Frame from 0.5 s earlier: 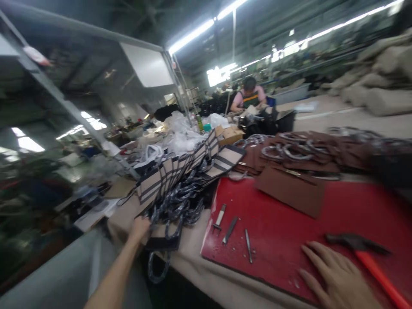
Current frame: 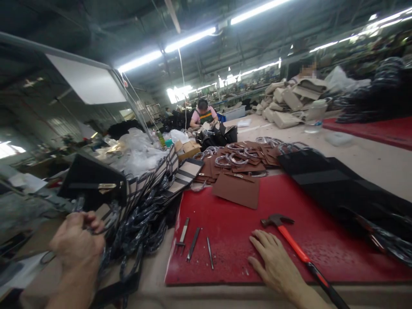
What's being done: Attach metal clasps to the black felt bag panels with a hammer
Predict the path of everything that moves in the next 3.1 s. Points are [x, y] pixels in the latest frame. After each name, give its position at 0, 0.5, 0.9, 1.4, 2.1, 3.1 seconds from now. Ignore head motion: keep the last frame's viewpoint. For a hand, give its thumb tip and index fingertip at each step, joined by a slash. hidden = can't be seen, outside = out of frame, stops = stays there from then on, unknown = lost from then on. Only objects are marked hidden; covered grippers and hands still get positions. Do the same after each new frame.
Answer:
black felt bag panel with handles and metal clasp: [95, 182] [225, 212] [234, 218] [236, 218] stops
left hand: [89, 213]/[85, 219] [224, 272]/[230, 277] [240, 283]/[246, 295] [250, 283]/[256, 298] [170, 238]/[170, 242] [184, 233]/[182, 234]
right hand: [253, 255]/[249, 238] [259, 254]/[252, 242] [269, 254]/[261, 242] [248, 272]/[244, 248] stops

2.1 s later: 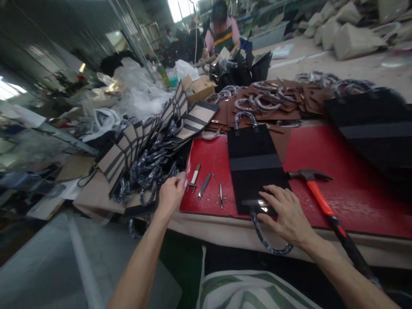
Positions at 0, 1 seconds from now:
left hand: [184, 181]/[184, 184] [198, 178]/[196, 179]

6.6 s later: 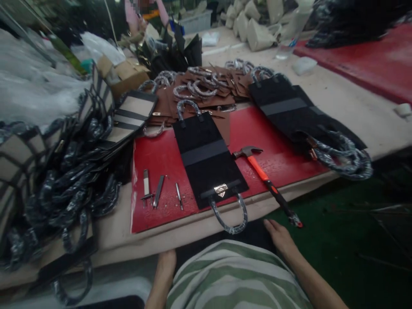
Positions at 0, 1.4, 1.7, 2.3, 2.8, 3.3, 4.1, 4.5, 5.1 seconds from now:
black felt bag panel with handles and metal clasp: [206, 156] [202, 161] [200, 162] [198, 159] stops
right hand: [263, 218]/[261, 220] [226, 212]/[222, 221] [224, 207]/[219, 216] [216, 206]/[214, 213] [218, 211]/[218, 216] [218, 211]/[219, 215] [223, 205]/[226, 208] [223, 207]/[227, 203] [213, 204]/[202, 190]

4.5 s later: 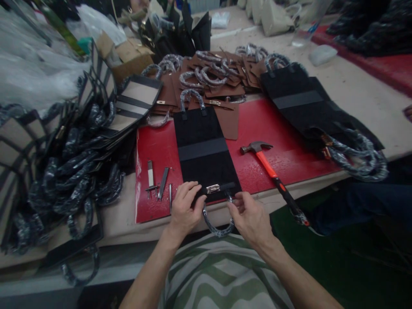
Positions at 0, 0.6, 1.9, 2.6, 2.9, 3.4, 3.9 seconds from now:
black felt bag panel with handles and metal clasp: [205, 152] [202, 152] [207, 151] [207, 152] [212, 155] stops
two-pronged metal punch: [151, 177] [151, 177] [152, 174] [179, 180] stops
left hand: [202, 195]/[203, 187] [171, 197]/[167, 196] [159, 180]/[152, 188] [193, 182]/[190, 177] [191, 180]/[192, 177] stops
right hand: [230, 203]/[234, 199] [219, 199]/[208, 185] [229, 195]/[218, 182] [250, 194]/[233, 202] [228, 205]/[223, 211] [211, 206]/[211, 213] [217, 208]/[219, 214]

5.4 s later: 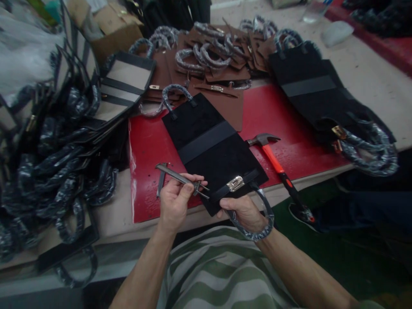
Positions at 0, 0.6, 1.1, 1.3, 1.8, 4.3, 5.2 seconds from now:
claw hammer with orange and black handle: [279, 170] [279, 170] [279, 170] [279, 170] [279, 170] [299, 204] [298, 227]
two-pronged metal punch: [180, 179] [180, 181] [179, 181] [183, 179] [179, 175] [209, 186] [208, 182]
left hand: [192, 182]/[194, 178] [193, 187]/[193, 181] [193, 188]/[194, 183] [196, 185]/[197, 180] [193, 180]/[194, 177] [223, 194]/[222, 185] [209, 190]/[214, 187]
right hand: [219, 202]/[217, 201] [215, 200]/[214, 200] [213, 201]/[214, 201] [211, 197]/[212, 201] [214, 197]/[215, 206] [287, 189]/[288, 200] [303, 234]/[312, 242]

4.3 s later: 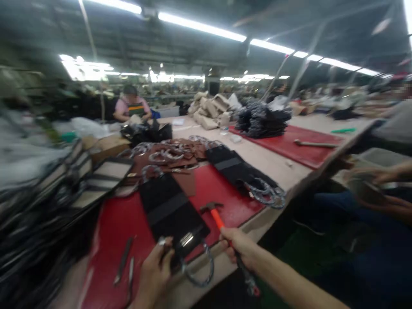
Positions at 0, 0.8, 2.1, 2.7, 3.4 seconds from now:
black felt bag panel with handles and metal clasp: [171, 210] [171, 210] [169, 211] [164, 216] [164, 217]
claw hammer with orange and black handle: [229, 240] [202, 244] [219, 221] stops
two-pronged metal punch: [162, 245] [164, 244] [154, 252] [145, 239] [163, 220]
left hand: [174, 250]/[174, 242] [166, 253]/[169, 249] [162, 252]/[164, 249] [157, 237]/[158, 235] [170, 221]/[173, 222]
right hand: [219, 231]/[221, 239] [201, 245]/[213, 252] [197, 230]/[202, 230] [188, 236]/[188, 236] [184, 240]/[186, 245]

